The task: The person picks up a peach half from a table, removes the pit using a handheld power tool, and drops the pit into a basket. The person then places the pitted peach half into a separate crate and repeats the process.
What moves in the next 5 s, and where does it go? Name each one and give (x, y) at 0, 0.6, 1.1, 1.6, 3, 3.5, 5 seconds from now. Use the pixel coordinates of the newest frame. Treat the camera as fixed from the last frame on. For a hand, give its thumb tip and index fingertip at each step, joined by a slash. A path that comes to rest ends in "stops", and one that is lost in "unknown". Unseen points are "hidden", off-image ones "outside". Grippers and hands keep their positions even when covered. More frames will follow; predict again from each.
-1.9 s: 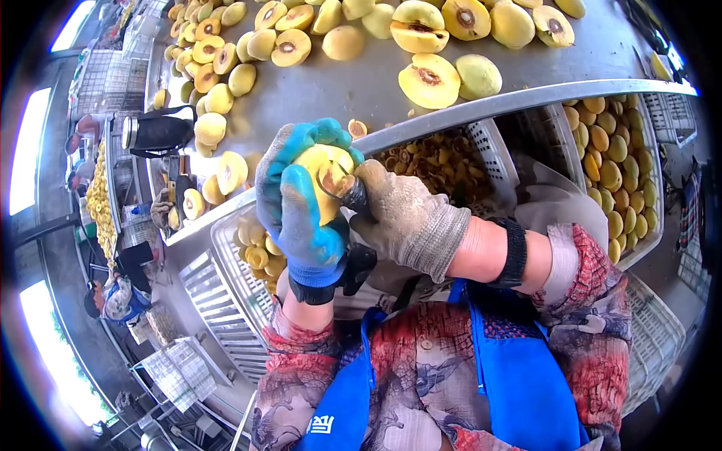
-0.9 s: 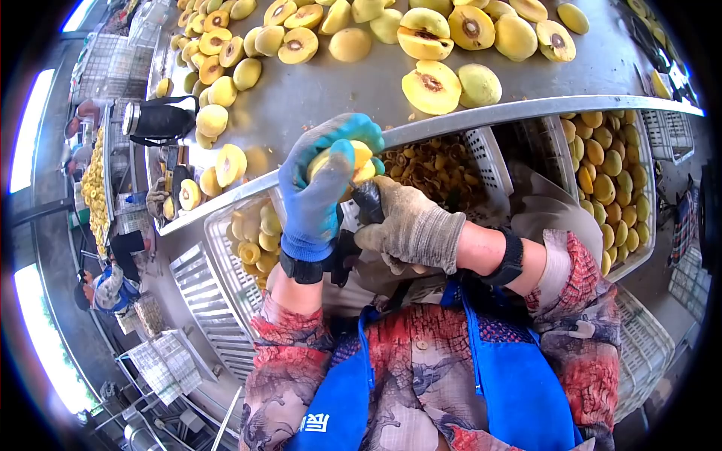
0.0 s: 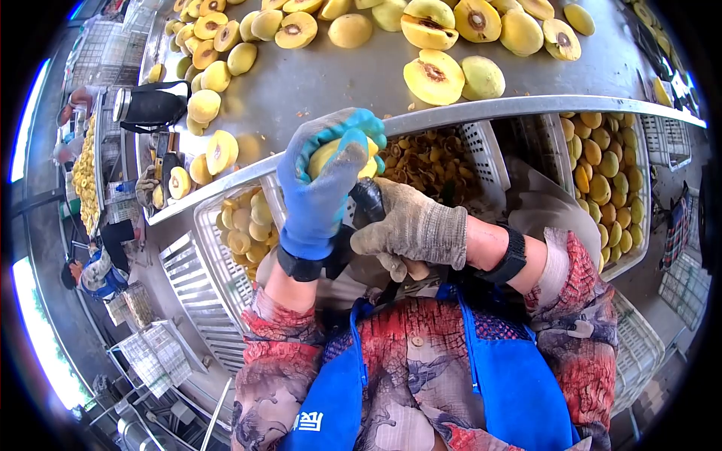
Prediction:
black-handled pitting tool: (368, 200) (372, 221) (378, 222) (385, 242) (372, 250) (392, 199) (514, 67)
yellow peach half: (343, 160) (344, 173) (350, 170) (354, 182) (332, 187) (358, 150) hidden
left hand: (362, 144)/(354, 125) (380, 171)/(381, 139) (390, 179)/(383, 141) (395, 197)/(394, 152) (343, 170)/(375, 117) (318, 125)/(357, 90) (430, 75)/(430, 43)
right hand: (350, 243)/(357, 226) (356, 269)/(369, 262) (360, 267)/(375, 255) (374, 291)/(387, 281) (371, 315)/(365, 289) (377, 228)/(378, 190) (490, 82)/(507, 63)

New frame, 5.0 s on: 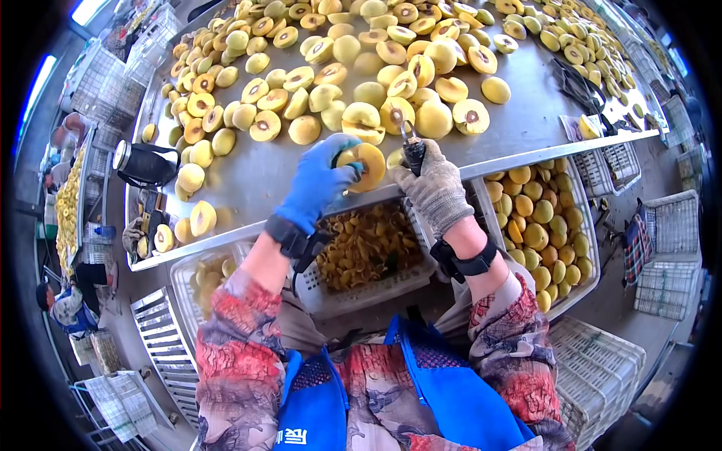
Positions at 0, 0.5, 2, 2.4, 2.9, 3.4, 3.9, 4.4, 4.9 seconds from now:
black-handled pitting tool: (414, 154) (370, 165) (302, 235) (300, 240) (309, 256) (312, 265) (298, 248) (252, 296) (304, 309)
yellow peach half: (362, 167) (333, 190) (279, 221) (282, 219) (290, 230) (287, 233) (268, 225) (225, 272) (265, 288)
left hand: (354, 169)/(355, 144) (326, 203)/(332, 175) (255, 203)/(274, 182) (266, 207)/(275, 187) (289, 211)/(306, 206) (305, 228)/(317, 220) (299, 194)/(313, 199) (252, 251)/(262, 226) (245, 250)/(282, 255)
right hand: (394, 169)/(410, 152) (339, 175)/(348, 169) (296, 246)/(305, 229) (291, 252)/(301, 230) (301, 277)/(312, 245) (301, 295)/(305, 282) (290, 281)/(296, 278) (248, 337)/(253, 321) (299, 335)/(289, 301)

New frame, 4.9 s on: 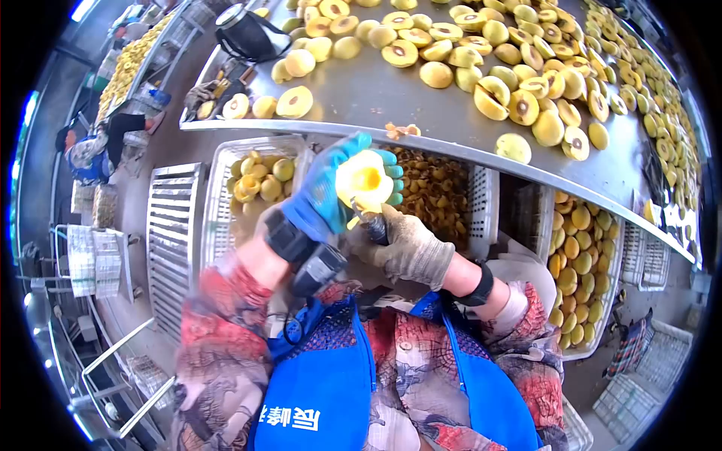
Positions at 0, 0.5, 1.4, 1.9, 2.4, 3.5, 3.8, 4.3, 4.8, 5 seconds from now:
black-handled pitting tool: (375, 227) (413, 224) (432, 194) (441, 150) (427, 151) (412, 159) (423, 152) (458, 130) (438, 152) (433, 152)
yellow peach half: (363, 180) (250, 158) hidden hidden hidden hidden hidden hidden hidden hidden
yellow peach half: (435, 74) (435, 74) (442, 65) (430, 117) (427, 125) (425, 133) (413, 125) (433, 127) (414, 128) (417, 134)
left hand: (360, 136)/(393, 160) (244, 146)/(242, 128) (452, 71)/(448, 57) (417, 83)/(440, 87) (413, 92)/(436, 93) (422, 104)/(435, 105) (405, 93)/(427, 97) (426, 101)/(440, 99) (400, 89)/(431, 105) (402, 94)/(433, 110)
right hand: (358, 250)/(361, 213) (429, 227)/(425, 221) (424, 202)/(433, 185) (428, 161)/(444, 147) (423, 160)/(434, 153) (398, 167)/(414, 153) (416, 161)/(429, 144) (436, 137)/(451, 119) (429, 163)/(444, 149) (440, 161)/(444, 149)

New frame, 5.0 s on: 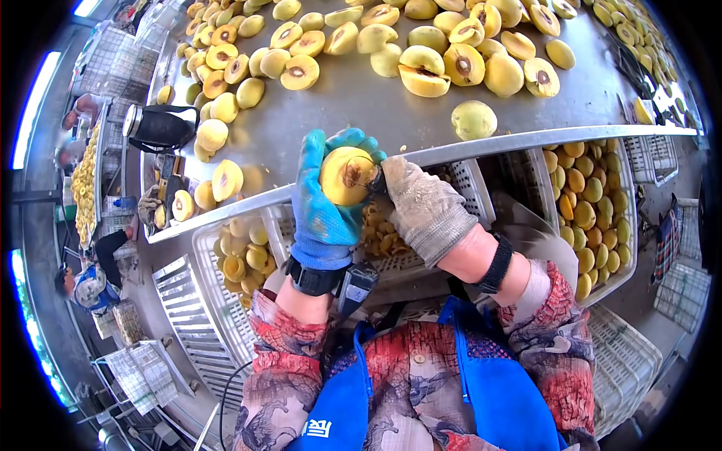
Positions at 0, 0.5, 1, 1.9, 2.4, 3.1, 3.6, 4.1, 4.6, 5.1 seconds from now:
black-handled pitting tool: (378, 182) (375, 190) (371, 198) (385, 245) (382, 229) (400, 246) (406, 256) (413, 240) (390, 188) (373, 205)
yellow peach half: (347, 176) (351, 183) (352, 178) (367, 210) (359, 202) (212, 260) hidden hidden hidden hidden
pale yellow peach half: (422, 60) (422, 60) (422, 60) (422, 60) (422, 60) (422, 60) (426, 58) (350, 95) (362, 170) (356, 184)
left hand: (308, 139)/(353, 137) (312, 145)/(354, 145) (317, 156)/(345, 132) (396, 197)/(403, 201) (332, 165)/(370, 154) (194, 246)/(184, 229) (445, 63)/(426, 27) (320, 75)/(348, 67) (322, 159)/(353, 131) (316, 162)/(352, 140)
right hand: (390, 189)/(389, 171) (386, 194)/(386, 183) (356, 216)/(370, 186) (371, 279)/(376, 255) (378, 246)/(383, 219) (411, 246)/(410, 238) (418, 259)/(415, 252) (415, 249)/(412, 228) (382, 206)/(396, 179) (368, 218)/(378, 201)

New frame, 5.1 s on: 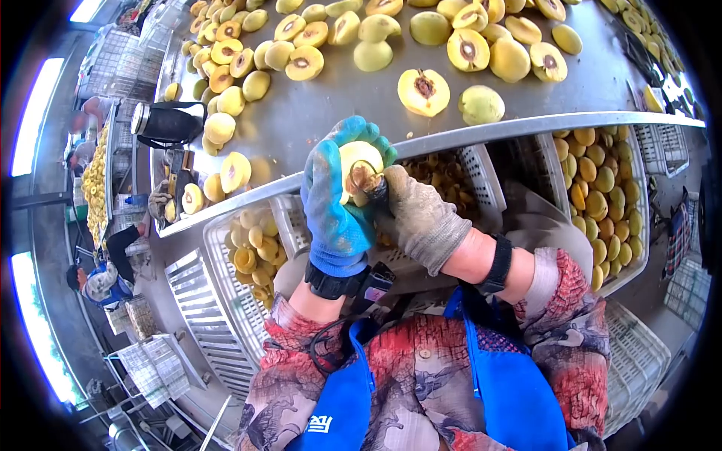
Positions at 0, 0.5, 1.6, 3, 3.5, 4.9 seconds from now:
black-handled pitting tool: (378, 193) (378, 215) (382, 237) (408, 248) (504, 112) (394, 176)
pale yellow peach half: (360, 171) (370, 182) (361, 199) hidden hidden hidden
yellow peach half with reddish centre: (423, 91) (423, 91) (423, 91) (423, 91) (438, 106) (359, 166)
left hand: (317, 149)/(354, 127) (345, 158)/(372, 143) (381, 188)/(380, 171) (309, 159)/(299, 127) (434, 106)/(436, 73) (310, 128)/(360, 113)
right hand: (373, 206)/(383, 189) (364, 240)/(374, 201) (370, 272)/(368, 247) (420, 243)/(420, 239) (484, 127)/(494, 101) (385, 191)/(398, 165)

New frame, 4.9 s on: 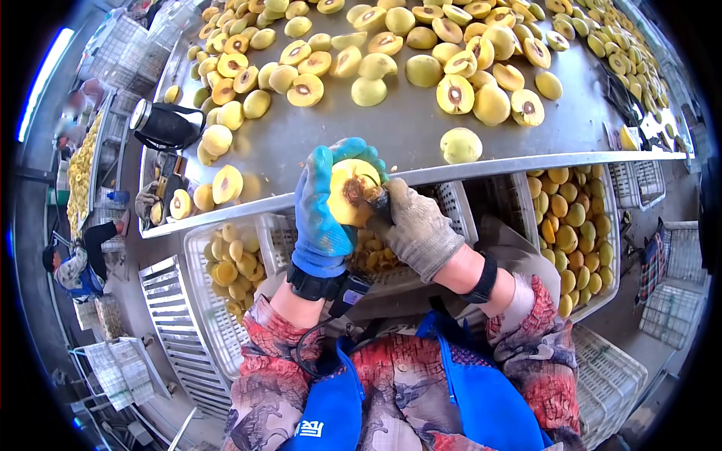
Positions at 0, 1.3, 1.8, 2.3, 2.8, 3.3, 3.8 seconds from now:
black-handled pitting tool: (379, 203) (374, 225) (373, 245) (374, 255) (381, 270) (387, 246) (383, 265)
yellow peach half with reddish centre: (353, 192) (370, 203) (369, 211) (370, 220) (369, 236) (249, 217) hidden
left hand: (314, 153)/(356, 145) (341, 176)/(362, 160) (373, 202)/(382, 180) (388, 223)/(398, 206) (378, 226)/(406, 208) (220, 196)/(240, 176) (301, 90)/(300, 59)
right hand: (370, 216)/(384, 194) (358, 242)/(374, 213) (359, 262)/(369, 226) (359, 283)/(366, 259) (381, 305)/(386, 306) (394, 252)/(394, 249) (399, 261)/(392, 250)

